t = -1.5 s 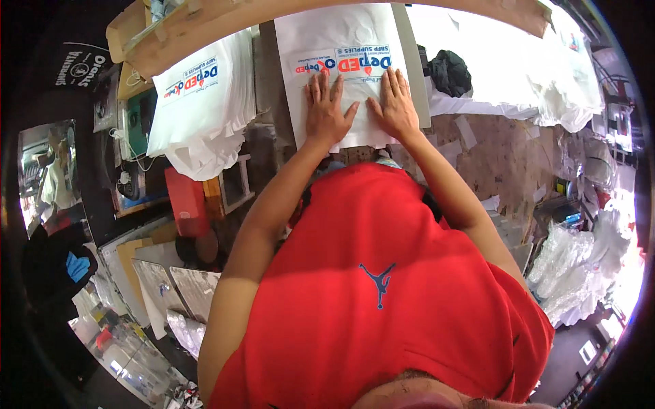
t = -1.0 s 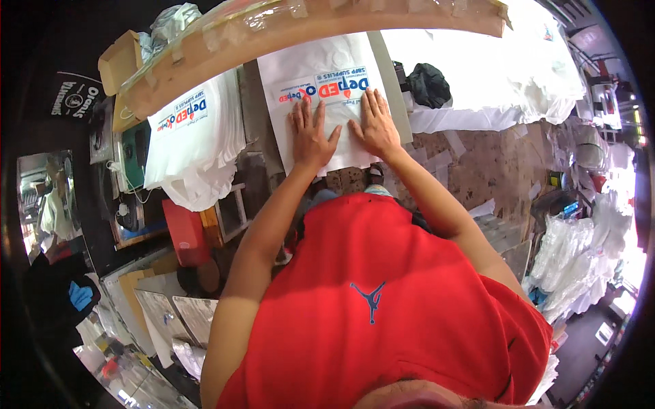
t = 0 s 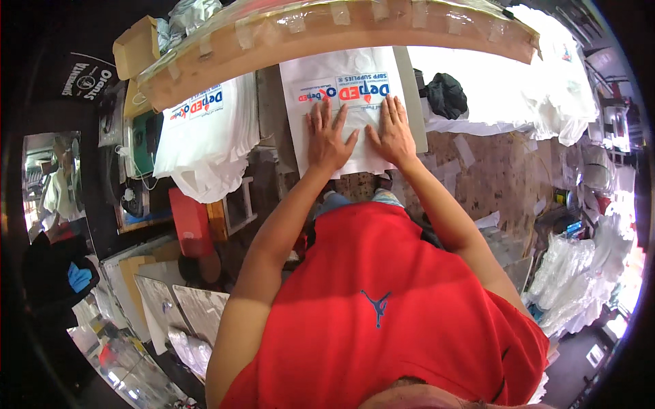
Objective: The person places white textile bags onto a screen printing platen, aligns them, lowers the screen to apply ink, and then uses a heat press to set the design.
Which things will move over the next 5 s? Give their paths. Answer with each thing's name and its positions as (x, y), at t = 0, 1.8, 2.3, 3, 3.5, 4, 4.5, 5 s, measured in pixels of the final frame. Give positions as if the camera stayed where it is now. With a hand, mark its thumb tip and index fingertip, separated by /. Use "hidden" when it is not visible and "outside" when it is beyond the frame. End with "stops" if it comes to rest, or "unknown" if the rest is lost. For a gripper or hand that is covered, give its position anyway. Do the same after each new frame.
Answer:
red heat press lid with handle: (333, 22) (333, 22) (339, 57) (342, 80) (342, 82) (341, 75) (328, 71) (327, 70)
left hand: (357, 129)/(344, 101) (365, 106)/(359, 84) (366, 101)/(356, 80) (389, 256)/(408, 229) (382, 139)/(366, 96) (364, 119)/(354, 101) (361, 111)/(356, 100) (357, 109)/(350, 105)

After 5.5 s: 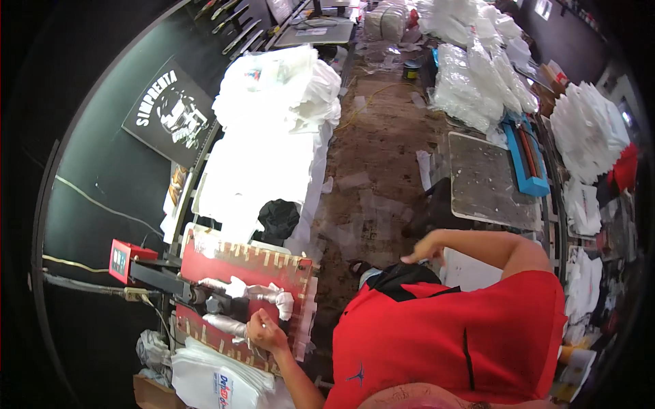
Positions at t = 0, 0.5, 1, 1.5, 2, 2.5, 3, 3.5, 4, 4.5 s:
red heat press lid with handle: (244, 297) (240, 299) (241, 299) (236, 296) (236, 293) (235, 306) (233, 307) (232, 311) (233, 306) (246, 295)
left hand: (261, 309)/(263, 313) (262, 308)/(262, 314) (262, 307)/(263, 313) (273, 317)/(259, 307) (278, 308)/(259, 307) (279, 307)/(257, 313) (284, 306)/(260, 309) (276, 309)/(258, 312) (227, 306)/(211, 316) (213, 295)/(215, 300)
right hand: (395, 256)/(413, 255) (406, 274)/(414, 282) (350, 277)/(361, 265) (278, 325)/(277, 318) (284, 312)/(278, 309) (281, 311)/(276, 307) (280, 316)/(277, 310) (275, 316)/(268, 313) (270, 325)/(268, 316) (291, 334)/(279, 316)

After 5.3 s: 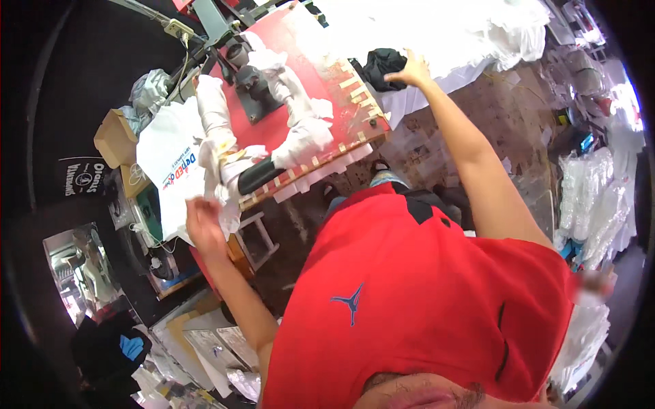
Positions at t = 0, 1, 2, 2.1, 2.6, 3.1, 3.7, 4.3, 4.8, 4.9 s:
black bundled cloth: (385, 70) (391, 144) (270, 138) (264, 140) (259, 133) (244, 130) (270, 97) (253, 146) (286, 114) (259, 140)
left hand: (187, 194)/(199, 190) (384, 169)/(386, 135) (325, 178)/(300, 158) (324, 178)/(299, 159) (329, 177)/(303, 159) (326, 180)/(301, 158) (323, 183)/(302, 160) (323, 182)/(302, 158) (316, 181)/(299, 165) (314, 182)/(298, 165)
right hand: (381, 71)/(397, 44) (396, 123)/(387, 112) (251, 138)/(250, 127) (248, 142)/(246, 131) (244, 130)/(245, 124) (236, 132)/(236, 126) (263, 103)/(263, 94) (253, 140)/(249, 133) (277, 116)/(277, 113) (254, 139)/(253, 136)

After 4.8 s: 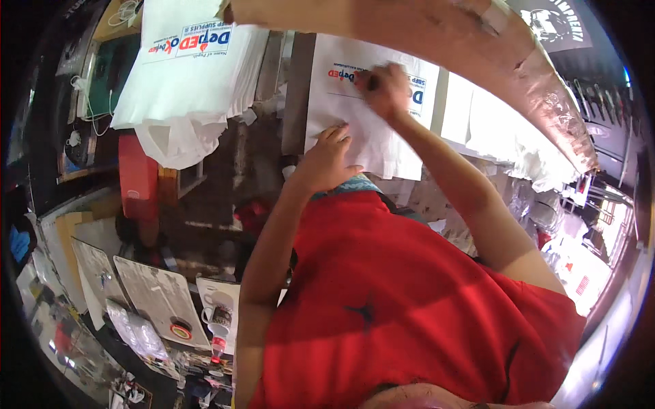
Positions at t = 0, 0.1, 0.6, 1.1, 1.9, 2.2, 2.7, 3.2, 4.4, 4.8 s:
white tote bag with printed logo: (368, 100) (368, 100) (368, 100) (368, 100) (368, 100) (368, 100) (368, 100) (368, 100) (368, 100) (381, 90)
black bundled cloth: (375, 82) (323, 78) (408, 70) (410, 74) (326, 78) (331, 77) (361, 54) (478, 111) (448, 119) (456, 125)
left hand: (358, 168)/(345, 136) (355, 167)/(343, 136) (336, 126)/(313, 98) (318, 111)/(310, 94) (317, 92)/(320, 87) (325, 92)/(323, 88) (334, 111)/(325, 91) (340, 138)/(331, 110) (290, 132)/(277, 128) (305, 143)/(302, 138)
right hand: (363, 75)/(366, 72) (319, 74)/(321, 70) (396, 61)/(404, 57) (398, 64)/(406, 64) (317, 94)/(322, 76) (319, 85)/(323, 72) (353, 59)/(357, 50) (464, 95)/(465, 94) (442, 113)/(455, 103) (423, 148)/(421, 165)

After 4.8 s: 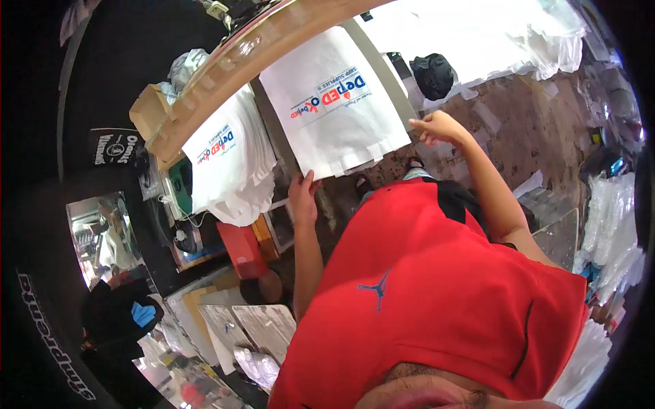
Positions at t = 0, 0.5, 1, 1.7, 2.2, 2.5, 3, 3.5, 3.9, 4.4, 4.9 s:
white tote bag with printed logo: (330, 102) (297, 114) (198, 155) (217, 140) (218, 147) stops
plain white tote bag: hidden hidden hidden hidden hidden hidden hidden (521, 98) (488, 128) (340, 109) (338, 106)
left hand: (310, 170)/(309, 167) (268, 154)/(279, 151) (196, 208)/(200, 206) (227, 173)/(214, 170) (209, 177)/(206, 177) (221, 171)/(223, 166) (306, 149)/(309, 149) (477, 88)/(479, 97) (478, 133)/(479, 122) (297, 127)/(295, 131) (298, 130)/(292, 134)
right hand: (410, 116)/(424, 131) (365, 147)/(365, 147) (236, 166)/(241, 161) (270, 189)/(275, 168) (431, 128)/(433, 126) (467, 94)/(467, 94) (474, 69)/(477, 68) (543, 136)/(540, 128) (526, 166)/(512, 158) (378, 95)/(385, 88) (383, 97)/(388, 85)

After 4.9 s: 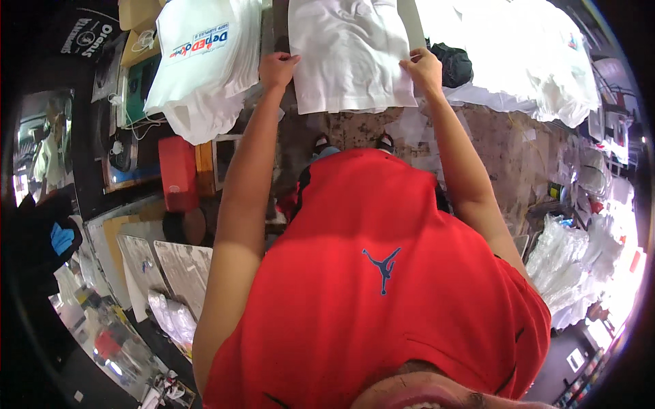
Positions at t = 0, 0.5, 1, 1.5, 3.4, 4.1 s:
plain white tote bag: (350, 49) (355, 47) (353, 44) (348, 54) (381, 95) (381, 95)
red heat press lid with handle: outside outside outside outside hidden (364, 20)
left hand: (300, 54)/(291, 56) (302, 56)/(290, 56) (360, 76)/(365, 28) (356, 69)/(375, 16) unknown
right hand: (403, 60)/(412, 52) (405, 61)/(414, 59) (406, 62)/(417, 60) (376, 50)/(374, 35) (509, 163)/(492, 151) (378, 54)/(380, 48)

